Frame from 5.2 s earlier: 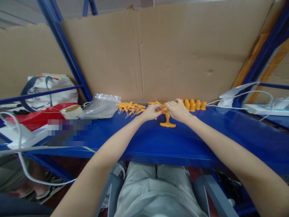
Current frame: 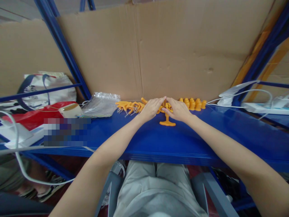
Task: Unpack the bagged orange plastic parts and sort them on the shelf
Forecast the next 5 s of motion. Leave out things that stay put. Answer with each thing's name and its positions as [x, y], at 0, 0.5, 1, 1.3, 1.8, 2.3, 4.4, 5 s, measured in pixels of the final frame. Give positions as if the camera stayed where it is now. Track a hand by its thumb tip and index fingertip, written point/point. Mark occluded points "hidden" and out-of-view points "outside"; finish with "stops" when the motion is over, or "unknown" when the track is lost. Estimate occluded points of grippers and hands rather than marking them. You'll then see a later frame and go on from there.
orange corkscrew cap: [157, 101] [164, 104] [164, 105] [164, 106] [164, 107] [163, 107] hidden [203, 104]
orange T-handle corkscrew: [144, 101] [145, 99] [157, 104] [157, 104] [158, 104] [158, 103] [150, 105] [148, 106]
left hand: [158, 106]/[165, 97] [157, 106]/[165, 99] [152, 105]/[158, 104] [153, 107]/[156, 107] [159, 109]/[158, 111] [159, 108]/[159, 111] [153, 106]/[151, 108] [150, 105]/[149, 107]
right hand: [163, 107]/[163, 99] [164, 107]/[163, 100] [166, 108]/[165, 103] [167, 110]/[165, 105] [164, 109]/[162, 107] [165, 108]/[161, 106] unknown

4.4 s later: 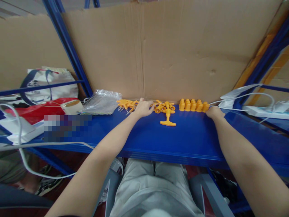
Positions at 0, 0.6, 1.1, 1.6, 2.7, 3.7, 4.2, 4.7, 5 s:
orange T-handle corkscrew: [151, 105] [149, 105] [146, 105] [145, 104] [143, 103] [142, 103] hidden hidden hidden
orange corkscrew cap: hidden [153, 108] [153, 108] [153, 108] [153, 108] [153, 108] [152, 101] [154, 98] [158, 100]
left hand: [154, 105]/[152, 108] [152, 104]/[150, 106] [148, 104]/[147, 105] [144, 103]/[146, 103] [140, 108]/[145, 109] [149, 112]/[152, 108] [148, 106]/[152, 102] [151, 102]/[154, 98] [152, 103]/[160, 95]

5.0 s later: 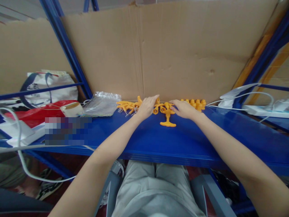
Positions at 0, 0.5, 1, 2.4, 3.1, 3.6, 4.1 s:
orange corkscrew cap: [158, 101] [161, 105] [165, 108] [166, 108] [165, 106] [164, 107] [166, 108]
orange T-handle corkscrew: [140, 100] [147, 102] [159, 108] [154, 102] [157, 110] [159, 107] [161, 105]
left hand: [152, 104]/[159, 96] [162, 109]/[165, 109] [157, 108]/[159, 108] [161, 109]/[161, 110] [164, 108]/[161, 109] [161, 110]/[160, 112] [161, 110]/[160, 112]
right hand: [170, 107]/[166, 103] [163, 110]/[165, 108] [166, 111]/[167, 108] [165, 110]/[164, 109] [167, 106]/[163, 105] [167, 108]/[164, 108] [166, 111]/[163, 107]

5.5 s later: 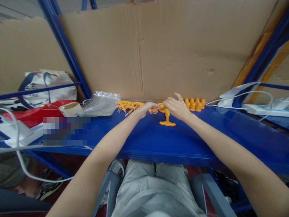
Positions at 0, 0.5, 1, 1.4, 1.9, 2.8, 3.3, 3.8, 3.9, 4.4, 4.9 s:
orange corkscrew cap: [162, 106] [194, 95] [201, 102] [205, 107] stops
orange T-handle corkscrew: [153, 110] [146, 104] [146, 104] [146, 104] [146, 104] [145, 106] [142, 104] [142, 104] [142, 104] hidden hidden
orange corkscrew with cap: hidden [155, 109] [155, 109] [155, 109] [155, 109] [155, 109] [155, 109] [155, 109] [155, 107] [165, 105] [165, 106]
left hand: [160, 107]/[159, 110] [152, 98]/[151, 102] [151, 98]/[150, 102] [151, 99]/[151, 102] [150, 102]/[150, 100] [146, 111]/[148, 110] [150, 112]/[152, 112] [153, 113]/[156, 111] [152, 111]/[155, 108] [162, 108]/[167, 105] [162, 108]/[172, 100]
right hand: [167, 105]/[162, 106] [192, 96]/[194, 94] unknown

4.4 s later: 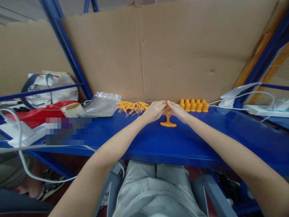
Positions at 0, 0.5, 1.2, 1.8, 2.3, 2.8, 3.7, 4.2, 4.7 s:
orange corkscrew with cap: [166, 105] [165, 107] [165, 109] [166, 109] [166, 111] [164, 111] [159, 109] [163, 108] [163, 109]
left hand: [163, 109]/[167, 105] [162, 109]/[173, 101] [160, 110]/[165, 106] [163, 110]/[163, 110] [162, 113]/[161, 113] stops
right hand: [164, 100]/[161, 105] [162, 105]/[163, 105] [166, 110]/[167, 108] [165, 112]/[168, 112] [166, 116]/[165, 115] [167, 113]/[163, 111] [166, 109]/[161, 105] [165, 113]/[164, 110] [166, 111]/[164, 109]

